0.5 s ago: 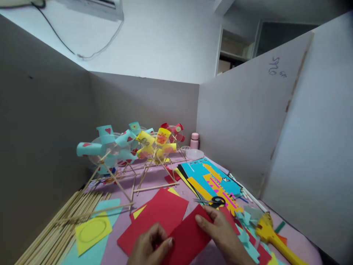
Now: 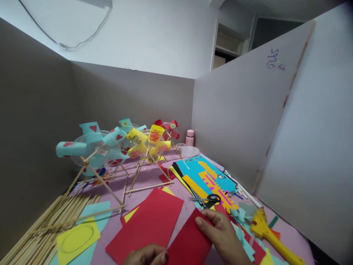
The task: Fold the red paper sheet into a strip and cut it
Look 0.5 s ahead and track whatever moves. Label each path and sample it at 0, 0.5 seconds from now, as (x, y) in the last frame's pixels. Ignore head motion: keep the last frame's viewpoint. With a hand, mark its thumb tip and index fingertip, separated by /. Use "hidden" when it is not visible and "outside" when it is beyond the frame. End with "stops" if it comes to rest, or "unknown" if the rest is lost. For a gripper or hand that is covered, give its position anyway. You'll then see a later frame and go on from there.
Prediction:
folded red paper strip: (190, 243) (185, 256)
right hand: (195, 219)/(193, 226) (201, 210)/(199, 217)

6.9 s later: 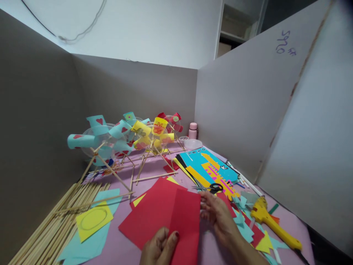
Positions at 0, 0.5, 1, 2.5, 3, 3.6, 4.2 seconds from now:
folded red paper strip: (185, 230) (182, 229) (169, 260) (184, 237) (186, 232) (190, 227) (190, 225)
right hand: (204, 194)/(200, 197) (192, 207)/(186, 219) (175, 247)/outside (190, 211)/(182, 220) (192, 208)/(185, 215) (196, 205)/(189, 207) (197, 203)/(189, 207)

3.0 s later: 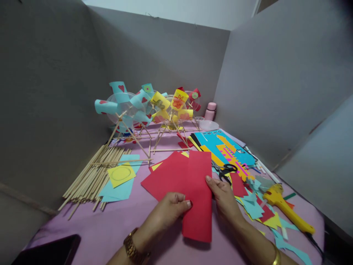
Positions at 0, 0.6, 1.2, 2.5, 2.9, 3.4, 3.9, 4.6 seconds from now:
folded red paper strip: (198, 195) (202, 192) (202, 190) (196, 193) (194, 194) (192, 194) (193, 194) (203, 185)
left hand: (195, 203)/(190, 214) (193, 219)/(187, 223) (199, 205)/(197, 217) (191, 186)/(190, 199) (190, 185)/(190, 195) (188, 187)/(188, 198) (190, 187)/(186, 199) (202, 201)/(204, 209)
right hand: (206, 177)/(197, 182) (210, 176)/(201, 177) (211, 174)/(202, 177) (206, 177)/(200, 190) (201, 180)/(201, 195) (200, 181)/(200, 196) (200, 182)/(200, 197) (210, 174)/(204, 185)

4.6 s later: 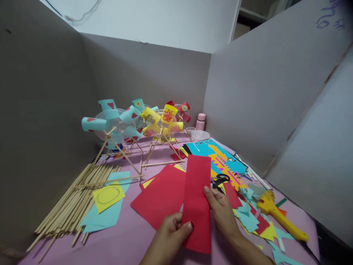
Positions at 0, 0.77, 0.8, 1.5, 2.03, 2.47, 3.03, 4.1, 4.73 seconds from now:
folded red paper strip: (197, 202) (176, 221) (176, 221) (156, 217) (155, 211) (176, 221) (167, 247) (158, 236) (181, 204)
left hand: (197, 221)/(200, 229) (182, 205)/(180, 216) (182, 205)/(180, 216) (158, 190)/(157, 193) (152, 188)/(153, 187) (178, 204)/(178, 213) (167, 206)/(156, 220) (136, 188)/(132, 198) (157, 193)/(163, 192)
right hand: (203, 189)/(199, 201) (183, 210)/(188, 230) (182, 211)/(187, 231) (170, 236)/(180, 258) (182, 232)/(196, 247) (183, 221)/(177, 239) (176, 247)/outside (195, 201)/(189, 208) (190, 203)/(191, 217)

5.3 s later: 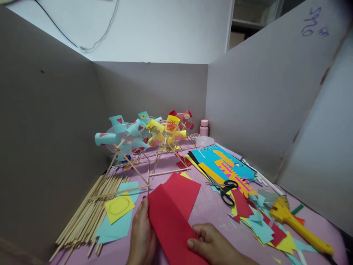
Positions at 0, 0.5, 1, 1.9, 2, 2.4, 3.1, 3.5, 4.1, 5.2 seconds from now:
folded red paper strip: (174, 230) (193, 248) (217, 224) (200, 195) (200, 195) (199, 198) (199, 198) (199, 197) (198, 198) (195, 191)
left hand: (153, 197)/(155, 197) (187, 212)/(189, 224) (212, 238)/(213, 257) (198, 222)/(195, 237) (197, 221)/(194, 238) (193, 219)/(191, 236) (192, 218)/(188, 235) (195, 222)/(188, 234) (192, 221)/(188, 233) (191, 214)/(186, 230)
right hand: (188, 246)/(190, 255) (198, 212)/(197, 227) (225, 183)/(219, 185) (207, 201)/(209, 213) (207, 201)/(209, 213) (205, 203)/(204, 213) (206, 202)/(201, 208) (206, 203)/(200, 207) (205, 204)/(199, 209) (196, 222)/(194, 235)

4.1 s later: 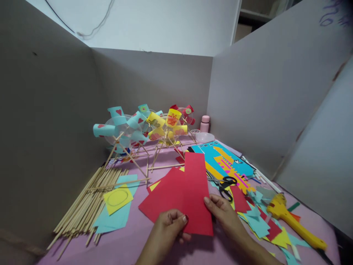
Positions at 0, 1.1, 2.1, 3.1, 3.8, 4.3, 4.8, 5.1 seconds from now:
folded red paper strip: (197, 193) (194, 186) (194, 186) (188, 190) (202, 210) (201, 203) (188, 217) (183, 227)
left hand: (190, 215)/(185, 226) (189, 208)/(184, 224) (190, 216)/(183, 225) (192, 215)/(190, 224) (203, 234)/(197, 248) (202, 226)/(199, 242) (185, 208)/(183, 215) (168, 195)/(168, 206)
right hand: (204, 199)/(197, 203) (194, 216)/(191, 228) (194, 216)/(194, 230) (198, 209)/(190, 221) (214, 187)/(214, 192) (200, 203)/(195, 202) (192, 228)/(182, 224) (190, 242)/(179, 242)

